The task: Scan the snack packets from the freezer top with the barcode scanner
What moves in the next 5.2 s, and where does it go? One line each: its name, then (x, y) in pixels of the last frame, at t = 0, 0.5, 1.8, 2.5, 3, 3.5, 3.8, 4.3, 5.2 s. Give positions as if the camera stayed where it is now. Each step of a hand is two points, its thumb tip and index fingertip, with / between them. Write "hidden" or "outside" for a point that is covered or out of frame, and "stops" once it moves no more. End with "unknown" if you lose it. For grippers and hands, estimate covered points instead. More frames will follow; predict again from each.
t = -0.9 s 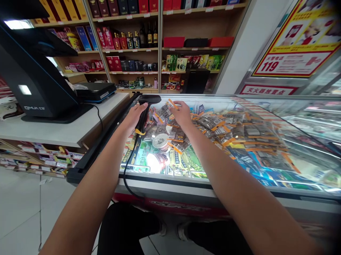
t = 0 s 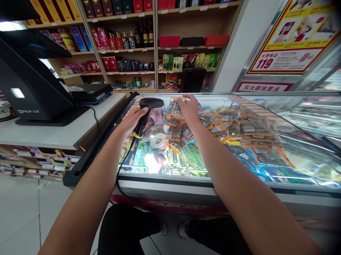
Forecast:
black corded barcode scanner: (147, 112) (128, 102) (143, 110) (156, 118) (155, 118) (147, 113) (124, 98) (125, 99) (147, 114)
orange-edged snack packet: (175, 108) (141, 128) hidden hidden hidden hidden hidden hidden hidden
orange-edged snack packet: hidden hidden (168, 112) (181, 104) (183, 106) (178, 108) (163, 116) hidden hidden
left hand: (149, 107)/(149, 116) (124, 92)/(131, 103) (144, 101)/(147, 114) (155, 115)/(152, 130) (154, 114)/(158, 126) (145, 106)/(152, 118) (117, 89)/(130, 101) (119, 90)/(133, 99) (149, 112)/(146, 124)
right hand: (179, 100)/(182, 97) (139, 130)/(138, 121) (175, 104)/(167, 104) (171, 103)/(172, 107) (176, 105)/(175, 107) (176, 101)/(176, 107) (159, 117)/(160, 114) (131, 136)/(134, 125) (159, 114)/(169, 92)

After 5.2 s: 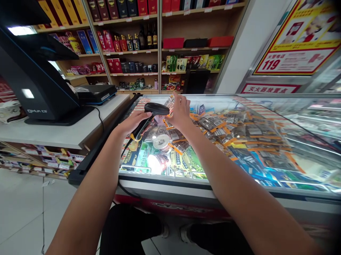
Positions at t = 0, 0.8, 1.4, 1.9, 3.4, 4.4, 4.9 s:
black corded barcode scanner: (151, 115) (127, 100) (130, 100) (132, 102) (140, 114) (149, 124) (183, 116)
orange-edged snack packet: (171, 103) (145, 121) (144, 124) (147, 122) hidden hidden hidden
left hand: (153, 113)/(150, 124) (122, 91)/(132, 101) (125, 90)/(136, 101) (130, 93)/(137, 103) (145, 110)/(143, 116) (153, 128)/(147, 127) (188, 128)/(182, 122)
right hand: (163, 115)/(172, 93) (140, 132)/(143, 118) (136, 139)/(139, 125) (150, 118)/(150, 120) (166, 121)/(167, 112) (179, 143)/(175, 133) (187, 121)/(179, 120)

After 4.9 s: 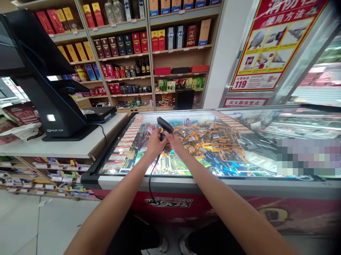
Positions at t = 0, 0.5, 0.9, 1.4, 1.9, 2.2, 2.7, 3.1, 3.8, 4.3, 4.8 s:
black corded barcode scanner: (164, 128) (179, 125) (173, 135) (174, 134) (178, 130) (177, 131) (173, 136) (171, 137) (174, 136) (174, 139) (176, 134)
orange-edged snack packet: hidden (152, 138) (152, 130) (153, 130) (140, 137) hidden hidden hidden hidden hidden hidden
orange-edged snack packet: hidden hidden hidden hidden hidden (156, 139) (155, 140) (151, 134) (155, 138) (153, 134) (145, 137)
left hand: (168, 136)/(164, 132) (155, 140)/(151, 136) (154, 136)/(148, 128) (153, 134)/(149, 127) (137, 132)/(134, 129) (160, 141)/(154, 139) (154, 141)/(150, 135) (153, 138)/(151, 130) (158, 140)/(156, 135) (152, 139)/(150, 129) (142, 141)/(143, 132)
right hand: (164, 131)/(162, 131) (174, 121)/(174, 126) (167, 135)/(170, 138) (167, 134)/(170, 138) (172, 128)/(174, 132) (171, 128)/(172, 132) (167, 136)/(171, 140) (165, 138)/(170, 141) (166, 135)/(170, 139) (167, 140)/(172, 143) (169, 134)/(173, 139)

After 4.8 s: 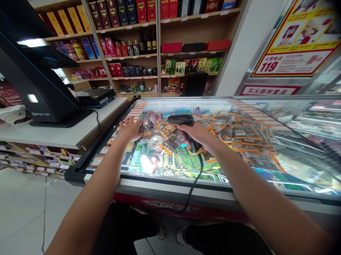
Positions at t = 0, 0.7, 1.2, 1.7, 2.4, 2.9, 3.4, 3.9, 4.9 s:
black corded barcode scanner: (185, 127) (186, 125) (185, 124) (187, 123) (187, 123) (186, 123) (186, 127) (180, 128) (189, 121)
orange-edged snack packet: hidden (152, 114) (154, 116) (150, 121) (146, 128) hidden hidden hidden hidden
orange-edged snack packet: hidden hidden hidden hidden hidden (166, 126) (157, 124) stops
left hand: (141, 133)/(143, 121) (151, 118)/(156, 115) (150, 121)/(157, 114) unknown
right hand: (176, 127)/(181, 133) (177, 124)/(182, 129) (175, 125)/(180, 129) (177, 122)/(181, 126) (179, 121)/(182, 126) (178, 122)/(180, 125) (177, 129)/(184, 135) (176, 138)/(179, 136) (180, 124)/(187, 131)

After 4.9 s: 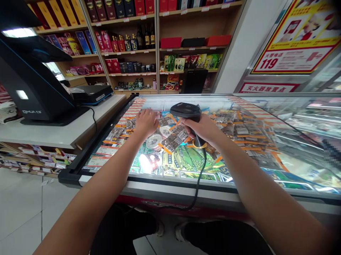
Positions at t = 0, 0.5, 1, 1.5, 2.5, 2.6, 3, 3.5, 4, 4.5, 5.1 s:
black corded barcode scanner: (190, 119) (188, 124) (188, 124) (192, 121) (185, 131) (185, 132) (192, 120) (195, 118) (192, 122) (190, 124) (201, 116)
orange-edged snack packet: (166, 121) (160, 117) (149, 108) (137, 122) hidden hidden hidden hidden hidden hidden hidden
orange-edged snack packet: (174, 140) (174, 140) (174, 140) (174, 140) (156, 131) (156, 131) (139, 115) hidden hidden hidden hidden
orange-edged snack packet: hidden hidden hidden hidden hidden hidden (176, 137) (176, 137) (164, 123) (158, 119) hidden
left hand: (156, 120)/(157, 115) (159, 120)/(158, 116) (153, 111)/(151, 110) (134, 118)/(128, 115) (153, 135)/(161, 126) (153, 135)/(162, 126) (144, 118)/(139, 111) (157, 124)/(150, 116) (166, 126)/(164, 115) (157, 122)/(157, 113) (193, 137)/(187, 127)
right hand: (181, 122)/(187, 129) (179, 125)/(185, 130) (179, 125)/(182, 128) (183, 120)/(187, 124) (178, 137)/(188, 140) (178, 138)/(188, 141) (184, 121)/(189, 125) (186, 117)/(190, 122) (182, 121)/(190, 127) (181, 123)/(188, 128) (192, 114)/(196, 118)

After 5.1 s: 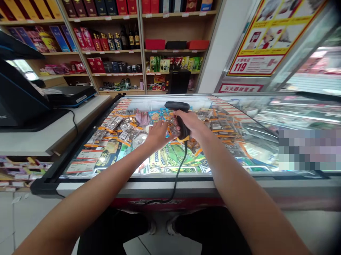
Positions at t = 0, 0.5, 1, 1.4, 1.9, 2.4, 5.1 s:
black corded barcode scanner: (180, 115) (185, 119) (184, 125) (185, 126) (186, 128) (192, 117) (193, 119)
orange-edged snack packet: (172, 131) (173, 130) (165, 130) (162, 127) (162, 128) (130, 126) hidden
left hand: (175, 135)/(170, 125) (171, 136)/(169, 126) (161, 123)/(161, 122) (160, 121)/(158, 119) (158, 120)/(158, 118) (130, 116)/(127, 114) (170, 123)/(161, 128)
right hand: (171, 113)/(175, 117) (180, 121)/(185, 126) (181, 128)/(184, 131) (182, 130)/(186, 132) (182, 133)/(188, 134) (185, 118)/(184, 121) (189, 121)/(181, 123)

